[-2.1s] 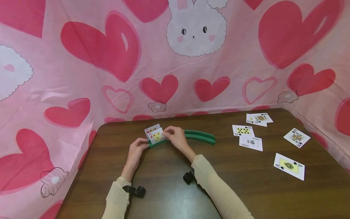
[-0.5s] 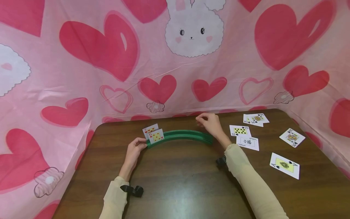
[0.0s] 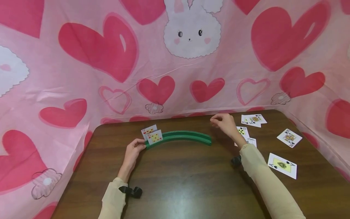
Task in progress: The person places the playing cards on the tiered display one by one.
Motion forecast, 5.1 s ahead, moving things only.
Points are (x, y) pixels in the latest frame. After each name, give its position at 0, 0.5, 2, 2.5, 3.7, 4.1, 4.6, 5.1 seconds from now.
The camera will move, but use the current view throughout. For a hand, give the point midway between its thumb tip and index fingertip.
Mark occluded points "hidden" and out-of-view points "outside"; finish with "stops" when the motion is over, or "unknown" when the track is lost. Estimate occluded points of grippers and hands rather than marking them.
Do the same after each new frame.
right hand: (212, 120) (227, 122) (240, 128) (239, 130) (238, 130) (238, 129) (240, 126) (242, 121)

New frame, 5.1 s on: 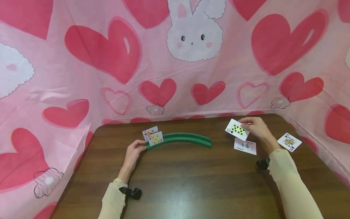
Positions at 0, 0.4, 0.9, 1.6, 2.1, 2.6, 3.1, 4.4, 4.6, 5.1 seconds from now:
ten of spades card: (237, 130) (234, 128) (230, 125) (219, 115) (211, 111) (200, 112) (192, 117) (176, 123) (175, 123) (173, 124)
right hand: (242, 124) (239, 124) (237, 124) (228, 115) (218, 112) (208, 113) (199, 115) (183, 122) (181, 122) (179, 123)

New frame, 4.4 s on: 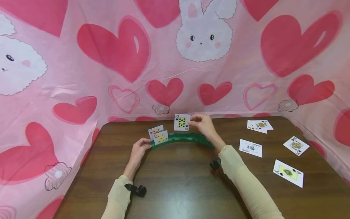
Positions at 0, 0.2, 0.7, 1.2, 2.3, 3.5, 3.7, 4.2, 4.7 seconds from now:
ten of spades card: (182, 122) (181, 122) (179, 124) (176, 126) (174, 129) stops
right hand: (189, 122) (187, 122) (185, 122) (182, 124) (180, 127) (219, 131) (229, 132) (245, 133) (253, 136)

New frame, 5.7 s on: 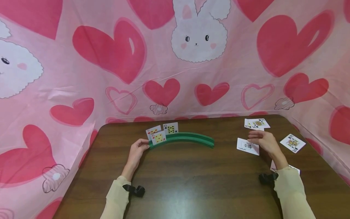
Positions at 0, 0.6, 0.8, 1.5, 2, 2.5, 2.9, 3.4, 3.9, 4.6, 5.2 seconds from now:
joker card: (248, 147) (247, 146) (247, 147) (247, 148) (248, 147) (249, 145) (249, 141) (247, 138) (247, 130) (233, 117) (221, 115)
right hand: (251, 137) (250, 140) (251, 141) (249, 146) (251, 145) (254, 142) (256, 136) (254, 135) (252, 126) (243, 115) (230, 112)

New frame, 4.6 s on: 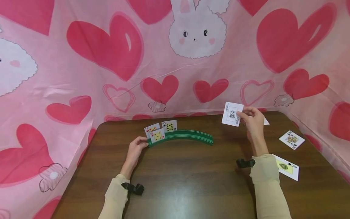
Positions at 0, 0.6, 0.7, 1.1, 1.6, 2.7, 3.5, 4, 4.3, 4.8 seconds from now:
joker card: (232, 114) (220, 112) (219, 112) (208, 112) (195, 118) (182, 127) (179, 129) (176, 129) stops
right hand: (242, 112) (229, 109) (228, 109) (218, 110) (203, 114) (188, 124) (185, 126) (182, 126) stops

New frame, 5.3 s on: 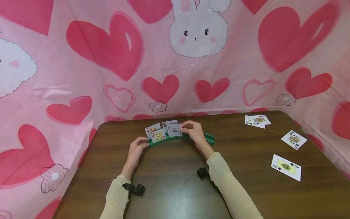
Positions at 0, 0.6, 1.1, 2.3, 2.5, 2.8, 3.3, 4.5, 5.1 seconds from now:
king of spades card: (259, 120) (259, 120) (259, 120) (259, 120) (259, 120) (259, 120) (259, 120) (251, 119) (237, 134)
right hand: (181, 128) (181, 128) (180, 128) (181, 128) (180, 129) (179, 130) (193, 123) (251, 119) (248, 119)

